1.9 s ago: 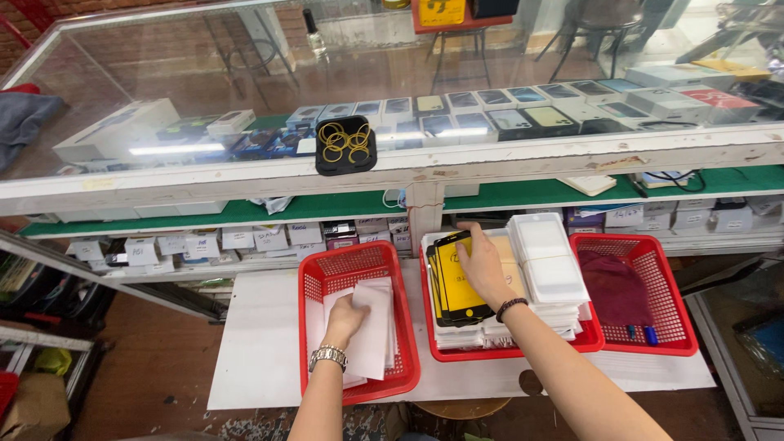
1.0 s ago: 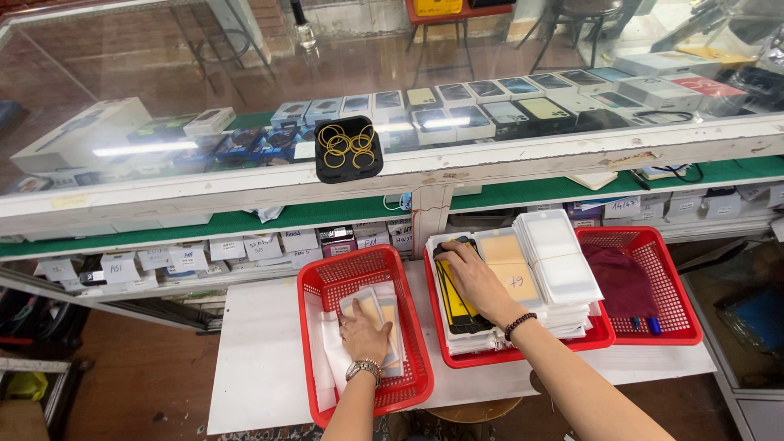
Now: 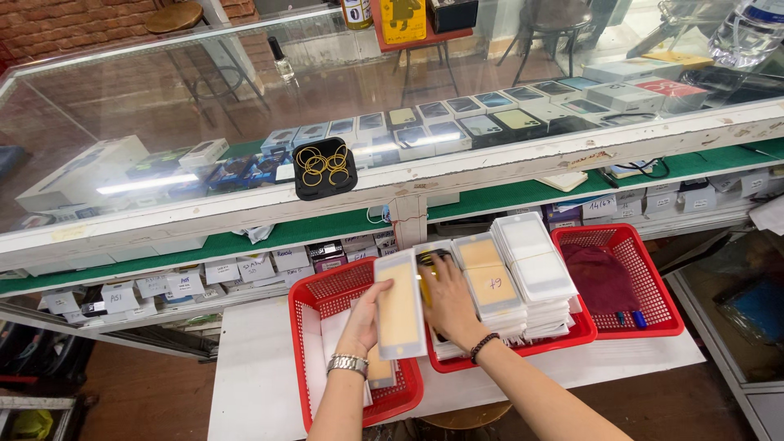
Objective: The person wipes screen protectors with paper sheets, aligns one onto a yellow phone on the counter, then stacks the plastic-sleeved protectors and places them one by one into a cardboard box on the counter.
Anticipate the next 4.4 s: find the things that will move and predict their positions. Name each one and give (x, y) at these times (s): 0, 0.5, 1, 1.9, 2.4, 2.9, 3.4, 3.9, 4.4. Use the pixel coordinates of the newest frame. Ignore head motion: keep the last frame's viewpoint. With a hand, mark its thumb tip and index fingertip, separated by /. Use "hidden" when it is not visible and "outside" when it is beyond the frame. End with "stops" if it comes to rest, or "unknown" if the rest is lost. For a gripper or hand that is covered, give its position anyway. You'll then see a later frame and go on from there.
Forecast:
black and yellow screen protector: (398, 305) (398, 294) (386, 298) (442, 293) (442, 294) (443, 294) (443, 294) (443, 294) hidden
black and yellow screen protector: hidden hidden hidden hidden (372, 340) (362, 340) (358, 296) (394, 281) (444, 288)
translucent white sleeve: (399, 306) (396, 298) (321, 334) (303, 356) (296, 357) (296, 357) (296, 357) (296, 357) hidden
translucent white sleeve: hidden hidden hidden hidden (372, 340) (362, 341) (358, 296) (393, 313) (343, 353)
left hand: (390, 282)/(406, 282) (382, 275)/(389, 271) (386, 283)/(392, 284) (379, 337)/(379, 314) (372, 339)/(367, 311) (376, 333)/(344, 325) (341, 277)/(344, 271) (393, 301)/(398, 299) (374, 339)/(373, 312)
right hand: (421, 298)/(424, 266) (425, 279)/(433, 260) (408, 277)/(407, 266) (438, 259)/(435, 249) (428, 264)/(427, 250) (432, 269)/(430, 259) (379, 319)/(376, 311) (412, 254)/(409, 254) (451, 268)/(442, 247)

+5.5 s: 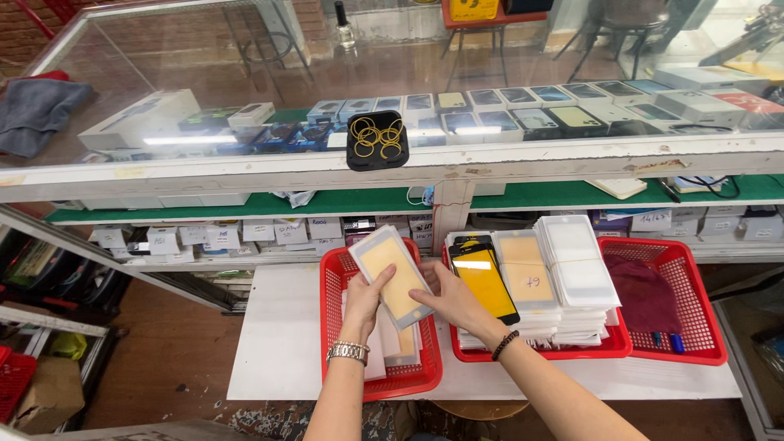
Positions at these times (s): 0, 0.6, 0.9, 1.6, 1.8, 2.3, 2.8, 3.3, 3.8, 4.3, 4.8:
black and yellow screen protector: (394, 278) (378, 302) (374, 291) (409, 265) (400, 280) (431, 271) (480, 280) (480, 283) (481, 287) (487, 284) (487, 284)
black and yellow screen protector: hidden hidden hidden hidden hidden hidden hidden hidden hidden (395, 297) (395, 281)
translucent white sleeve: (394, 278) (377, 302) (374, 291) (409, 265) (400, 280) (428, 291) (373, 324) (363, 315) (372, 322) (372, 322) hidden
translucent white sleeve: hidden hidden hidden hidden hidden hidden hidden hidden hidden (395, 297) (395, 281)
left hand: (391, 268)/(391, 263) (365, 272)/(363, 262) (360, 266)/(366, 260) (387, 287)/(399, 302) (380, 269)/(394, 263) (437, 276)/(439, 279) (379, 298)/(367, 290) (410, 317)/(401, 283) (407, 313)/(400, 297) (399, 280)/(393, 273) (380, 267)/(384, 260)
right hand: (412, 292)/(420, 271) (403, 321)/(415, 289) (406, 296)/(417, 263) (420, 283)/(413, 277) (418, 292)/(411, 289) (455, 257)/(452, 247) (481, 250)/(485, 229) (467, 259)/(468, 238) (471, 264)/(471, 248) (423, 286)/(422, 267) (409, 278)/(411, 279)

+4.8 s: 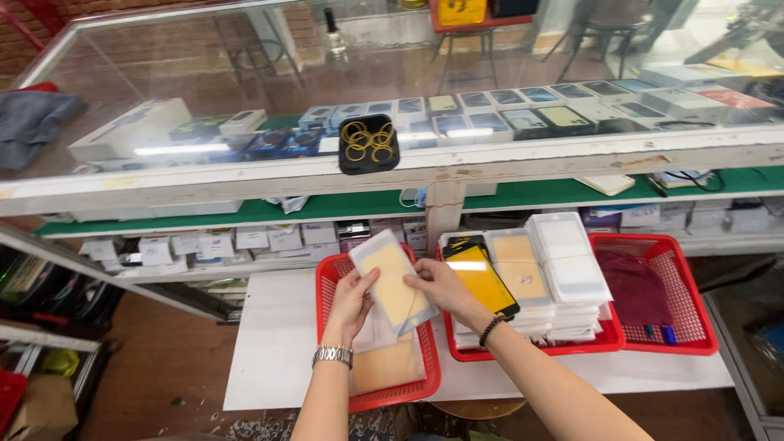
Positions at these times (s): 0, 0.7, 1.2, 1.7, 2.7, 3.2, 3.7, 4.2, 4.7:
black and yellow screen protector: (392, 282) (405, 271) (430, 278) (492, 275) (484, 284) (484, 284) (484, 284) (484, 284) hidden
black and yellow screen protector: hidden hidden hidden hidden (381, 351) (398, 309) (406, 276) (459, 245) (478, 279)
translucent white sleeve: (392, 282) (405, 271) (425, 291) (398, 310) (354, 318) hidden hidden hidden hidden
translucent white sleeve: hidden hidden hidden hidden (381, 351) (398, 309) (407, 282) (422, 320) (364, 329)
left hand: (376, 268)/(380, 262) (385, 255)/(395, 253) (430, 272)/(435, 272) (395, 280)/(398, 279) (384, 347)/(369, 307) (393, 296)/(388, 289) (404, 261)/(408, 259) (435, 295)/(434, 293) (394, 331)/(398, 310)
right hand: (405, 278)/(408, 279) (418, 274)/(416, 269) (451, 258)/(447, 251) (486, 237)/(493, 223) (429, 279)/(426, 263) (411, 310)/(413, 280) (415, 292)/(410, 284) (489, 211)/(485, 209) (469, 246)/(468, 237)

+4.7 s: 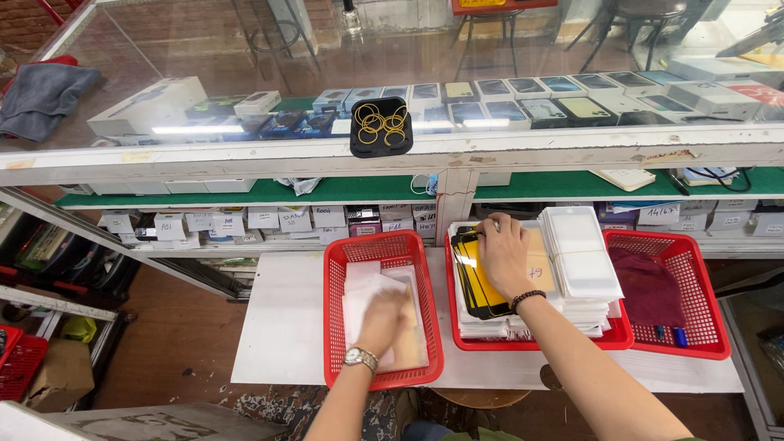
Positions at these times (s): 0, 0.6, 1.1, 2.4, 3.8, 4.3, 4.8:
black and yellow screen protector: (488, 269) (484, 271) (502, 261) hidden hidden hidden hidden
black and yellow screen protector: hidden (398, 317) (420, 250) (499, 253) (497, 271) (504, 264) (504, 264)
translucent white sleeve: hidden (398, 317) (421, 249) (385, 289) (357, 294) hidden hidden
left hand: (400, 316)/(405, 296) (408, 306)/(404, 281) (415, 296)/(404, 239) (389, 282)/(380, 288) (405, 306)/(390, 271) (400, 258)/(396, 249) (361, 236)/(369, 236)
right hand: (480, 236)/(479, 227) (470, 239)/(472, 230) (429, 258)/(419, 253) (496, 215)/(503, 210) (485, 247)/(487, 236) (444, 256)/(445, 240) (404, 274)/(404, 263)

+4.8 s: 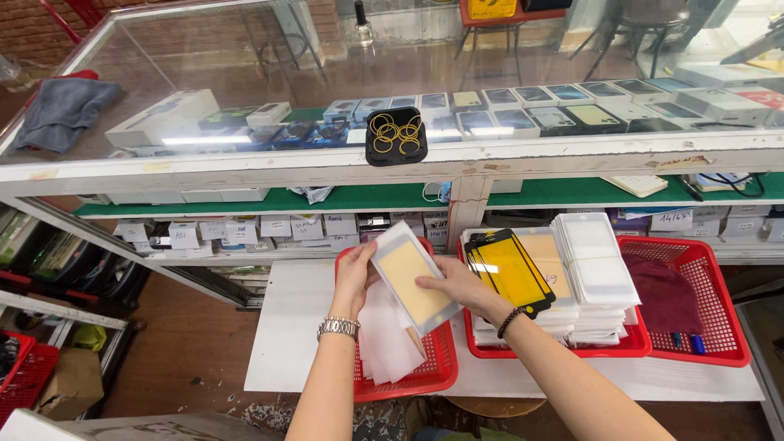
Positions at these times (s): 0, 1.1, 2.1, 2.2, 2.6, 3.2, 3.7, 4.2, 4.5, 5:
black and yellow screen protector: (413, 277) (435, 264) (512, 274) (512, 273) (519, 275) stops
black and yellow screen protector: hidden hidden hidden hidden hidden (414, 326) (414, 326) (415, 320) (413, 283) (457, 256)
translucent white sleeve: (413, 277) (439, 282) (374, 307) (373, 303) (373, 303) (373, 303) hidden hidden hidden hidden
translucent white sleeve: hidden hidden hidden hidden hidden (414, 326) (414, 326) (415, 320) (413, 282) (459, 262)
left hand: (373, 242)/(381, 242) (432, 258)/(439, 261) (413, 323)/(401, 311) (418, 322)/(393, 308) (419, 325)/(390, 302) (404, 305)/(392, 298) (402, 298)/(400, 281) (413, 289)/(411, 277) (410, 254)/(403, 246) (457, 238)/(462, 239)
right hand: (417, 280)/(417, 269) (453, 260)/(456, 255) (503, 253)/(511, 228) (503, 254)/(509, 231) (503, 260)/(509, 239) (496, 253)/(500, 237) (492, 254)/(496, 241) (495, 256)/(498, 242) (443, 272)/(445, 243) (466, 269)/(456, 260)

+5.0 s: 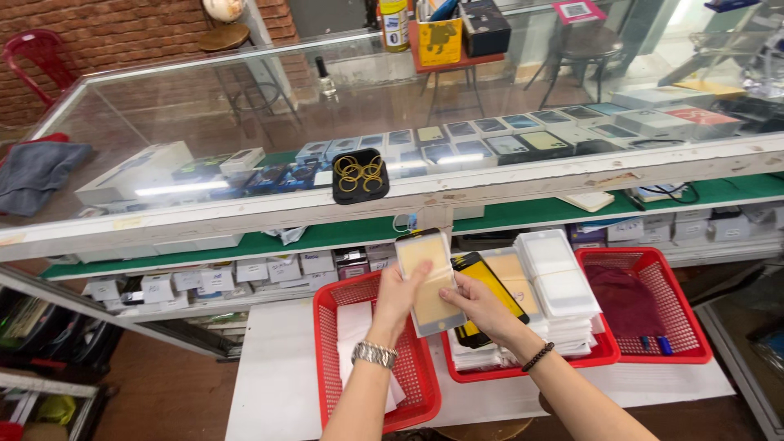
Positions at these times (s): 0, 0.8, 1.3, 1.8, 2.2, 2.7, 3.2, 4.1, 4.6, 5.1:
black and yellow screen protector: (430, 281) (488, 285) (481, 293) hidden hidden hidden hidden hidden hidden hidden
stack of black and yellow screen protectors: hidden hidden (473, 302) (448, 306) (443, 312) (445, 314) (463, 268) (469, 291) (453, 281) (412, 294)
translucent white sleeve: (431, 285) (384, 343) (373, 364) stops
left hand: (428, 263)/(434, 263) (385, 317)/(377, 317) (454, 293)/(433, 292) (449, 295)/(436, 289) (443, 293)/(438, 291) (445, 299)/(442, 296) (461, 272)/(450, 252) (464, 276)/(465, 270) (456, 247)/(449, 248) (389, 264)/(414, 262)
right hand: (439, 291)/(431, 284) (479, 248)/(484, 241) (478, 287)/(488, 265) (451, 305)/(463, 279) (446, 311)/(464, 276) (445, 314)/(463, 280) (471, 274)/(483, 241) (496, 288)/(483, 261) (465, 298)/(470, 280) (423, 300)/(409, 303)

